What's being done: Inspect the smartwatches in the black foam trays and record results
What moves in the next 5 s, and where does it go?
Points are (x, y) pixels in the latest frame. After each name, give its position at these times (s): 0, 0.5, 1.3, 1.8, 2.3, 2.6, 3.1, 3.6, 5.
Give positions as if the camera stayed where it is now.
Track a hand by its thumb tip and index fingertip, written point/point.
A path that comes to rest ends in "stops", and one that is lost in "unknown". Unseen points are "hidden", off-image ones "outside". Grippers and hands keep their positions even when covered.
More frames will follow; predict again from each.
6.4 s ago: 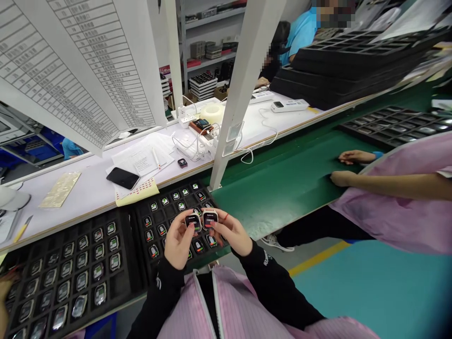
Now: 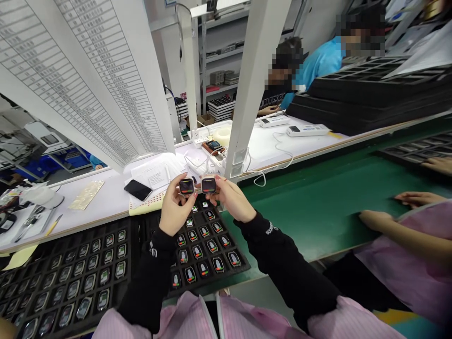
light-cased smartwatch: (186, 186) (181, 179) (182, 180) (187, 182) (189, 183) (189, 184) (190, 187) (187, 196) (185, 225)
light-cased smartwatch: (208, 186) (207, 175) (203, 178) (207, 180) (209, 182) (209, 183) (211, 185) (299, 186) (227, 230)
left hand: (197, 194)/(186, 174) (195, 186)/(180, 167) (191, 186)/(181, 167) (190, 184)/(186, 171) (196, 190)/(189, 172) (195, 187)/(189, 174) (197, 192)/(190, 179) (194, 202)/(186, 188) (192, 230)/(184, 219)
right hand: (214, 176)/(203, 178) (213, 165)/(198, 168) (203, 186)/(194, 170) (208, 179)/(197, 174) (211, 188)/(199, 175) (211, 184)/(199, 177) (211, 193)/(201, 179) (273, 189)/(280, 188) (223, 240)/(224, 219)

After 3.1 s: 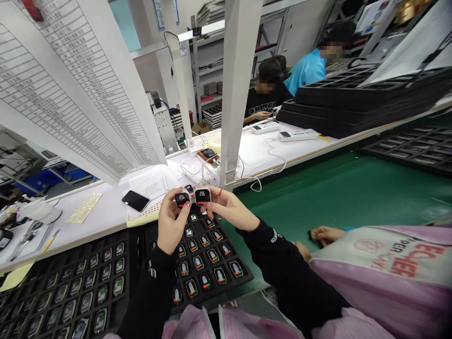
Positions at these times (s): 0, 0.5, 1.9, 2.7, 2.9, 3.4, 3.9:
light-cased smartwatch: (182, 199) (180, 207) (183, 236) (179, 233) (177, 236) stops
light-cased smartwatch: (203, 196) (279, 197) (223, 240) (233, 251) (231, 249) (206, 230) (201, 229)
left hand: (190, 204)/(183, 191) (188, 214)/(179, 200) (190, 241)/(182, 229) (183, 238)/(179, 230) (179, 239)/(171, 235) (156, 284)/(154, 278) (153, 327)/(149, 320)
right hand: (203, 204)/(193, 190) (256, 200)/(263, 199) (220, 251)/(221, 228) (230, 261)/(230, 238) (228, 258)/(228, 236) (205, 236)/(205, 226) (197, 230)/(200, 223)

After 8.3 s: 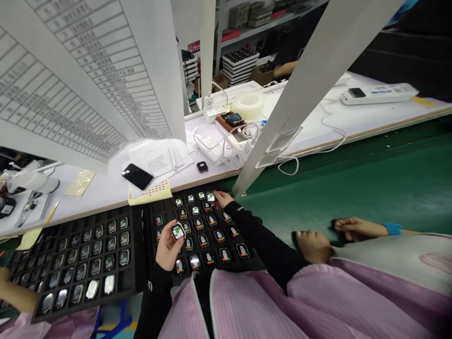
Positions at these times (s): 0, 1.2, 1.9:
light-cased smartwatch: (177, 232) (209, 267) (210, 270)
purple-cased smartwatch: (210, 197) (231, 264) (235, 269)
left hand: (182, 236)/(175, 222) (210, 277)/(208, 250) (208, 273)/(208, 251)
right hand: (213, 192)/(212, 196) (228, 269)/(220, 249) (230, 278)/(224, 254)

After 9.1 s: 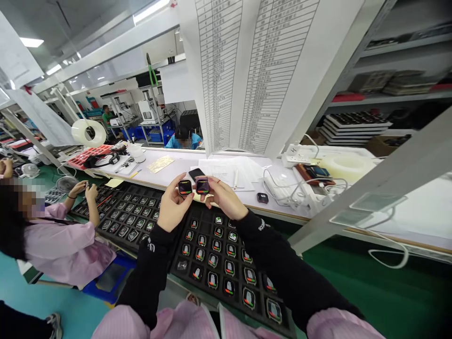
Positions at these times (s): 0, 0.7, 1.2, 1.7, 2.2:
right hand: (207, 179)/(196, 179) (203, 175)/(191, 173) (199, 191)/(192, 175) (199, 193)/(194, 178) (201, 187)/(194, 178)

